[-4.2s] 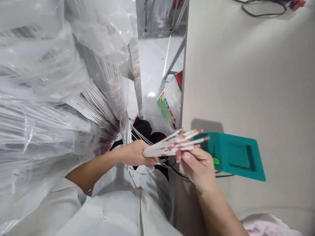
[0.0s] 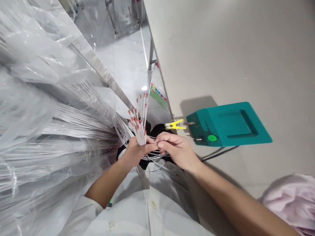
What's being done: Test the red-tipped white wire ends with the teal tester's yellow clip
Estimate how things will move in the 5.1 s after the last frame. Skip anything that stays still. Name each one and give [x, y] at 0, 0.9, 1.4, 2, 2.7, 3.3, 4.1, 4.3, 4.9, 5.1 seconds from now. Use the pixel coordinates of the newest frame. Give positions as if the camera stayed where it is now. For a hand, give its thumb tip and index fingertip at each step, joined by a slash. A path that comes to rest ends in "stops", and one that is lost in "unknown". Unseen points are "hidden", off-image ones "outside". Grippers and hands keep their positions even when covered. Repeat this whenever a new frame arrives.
left hand: [158, 145]/[155, 147] [157, 141]/[157, 145] [150, 141]/[152, 142] [152, 142]/[152, 145] [152, 142]/[154, 144] [151, 143]/[154, 145] [153, 139]/[154, 140] [155, 139]/[156, 141] [157, 141]/[158, 142] [154, 140]/[155, 142]
right hand: [158, 143]/[156, 144] [160, 142]/[155, 141] [160, 139]/[156, 134] [154, 144]/[151, 141] [155, 142]/[151, 139] [152, 144]/[156, 147] [164, 139]/[159, 139] [160, 139]/[156, 138] [161, 139]/[157, 140] [163, 141]/[161, 140]

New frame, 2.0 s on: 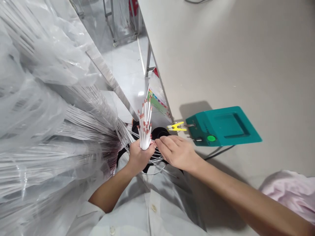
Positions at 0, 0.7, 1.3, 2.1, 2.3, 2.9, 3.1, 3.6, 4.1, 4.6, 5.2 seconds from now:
bundle of red-tipped white wires: [145, 137] [144, 136] [144, 139] [144, 135] [147, 136] [148, 137] [145, 136] [149, 138] [152, 128] [155, 123] [158, 125]
left hand: [156, 143]/[156, 146] [157, 143]/[159, 145] [156, 144]/[159, 146] [158, 140]/[158, 141] [160, 140]/[160, 142] [161, 142]/[162, 143] [158, 142]/[159, 143] [162, 147]/[162, 146] [166, 137]/[166, 128] [171, 131]/[166, 122] [170, 132]/[166, 124]
right hand: [159, 145]/[155, 142] [160, 143]/[156, 140] [158, 144]/[161, 148] [168, 139]/[163, 140] [165, 140]/[161, 139] [166, 140]/[162, 141] [167, 142]/[165, 142] [165, 143]/[161, 144] [184, 129]/[179, 123] [192, 123]/[186, 128] [182, 130]/[176, 116]

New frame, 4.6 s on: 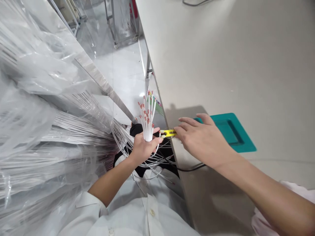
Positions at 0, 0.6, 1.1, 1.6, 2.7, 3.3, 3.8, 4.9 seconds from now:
bundle of red-tipped white wires: [148, 129] [151, 130] [137, 134] [142, 143] [133, 139] [140, 141] [144, 142] [137, 143]
left hand: [162, 138]/[159, 128] [162, 139]/[159, 130] [153, 142]/[150, 140] [151, 155]/[152, 158] [145, 143]/[148, 147] [149, 146]/[151, 148] [151, 148]/[152, 147] [150, 147]/[150, 151]
right hand: [183, 130]/[178, 135] [174, 137]/[168, 122] [166, 145]/[162, 138] [152, 151]/[151, 153] [154, 149]/[153, 152] [155, 148]/[150, 146] [153, 146]/[152, 148] [153, 146]/[152, 150]

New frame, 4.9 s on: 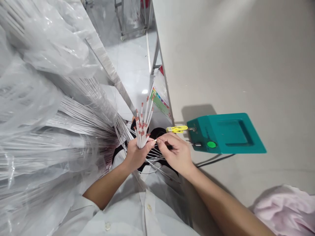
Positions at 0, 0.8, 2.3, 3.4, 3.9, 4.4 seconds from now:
left hand: [155, 141]/[155, 145] [155, 146]/[153, 152] [154, 143]/[154, 147] [153, 143]/[152, 147] [152, 141]/[152, 145] [153, 144]/[152, 149]
right hand: [159, 140]/[158, 144] [158, 146]/[153, 146] [157, 140]/[155, 142] [160, 141]/[156, 135] [158, 145]/[156, 147] [159, 142]/[153, 142]

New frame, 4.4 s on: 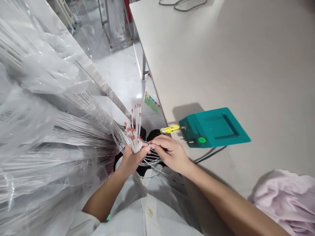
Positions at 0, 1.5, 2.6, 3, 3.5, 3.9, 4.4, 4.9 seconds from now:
bundle of red-tipped white wires: [135, 141] [145, 128] [146, 130] [135, 135] [138, 137] [137, 139] [142, 142] [132, 140]
left hand: [149, 147]/[150, 152] [161, 134]/[158, 126] [160, 137]/[156, 128] [151, 142]/[151, 141] [152, 149]/[154, 152] [153, 147]/[154, 148] [153, 147]/[155, 150] [149, 144]/[151, 145]
right hand: [154, 145]/[149, 146] [176, 128]/[177, 130] [168, 135]/[168, 121] [157, 144]/[152, 139] [155, 147]/[152, 145] [156, 145]/[152, 144] [157, 145]/[153, 147] [155, 141]/[155, 149]

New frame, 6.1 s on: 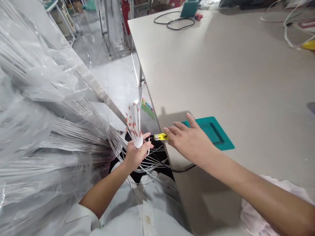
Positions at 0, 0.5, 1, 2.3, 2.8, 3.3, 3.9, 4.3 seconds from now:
bundle of red-tipped white wires: [137, 136] [143, 136] [141, 136] [145, 147] [127, 142] [138, 146] [133, 144] [140, 147]
left hand: [150, 141]/[149, 133] [156, 141]/[153, 132] [154, 142]/[151, 134] [153, 164]/[150, 166] [138, 144]/[142, 141] [146, 151]/[149, 150] [144, 149]/[146, 155] [146, 155]/[147, 161]
right hand: [171, 135]/[164, 134] [172, 135]/[171, 138] [163, 141]/[160, 126] [147, 154]/[146, 156] [151, 152]/[146, 152] [151, 150]/[146, 150] [151, 149]/[148, 150] [149, 154]/[145, 157]

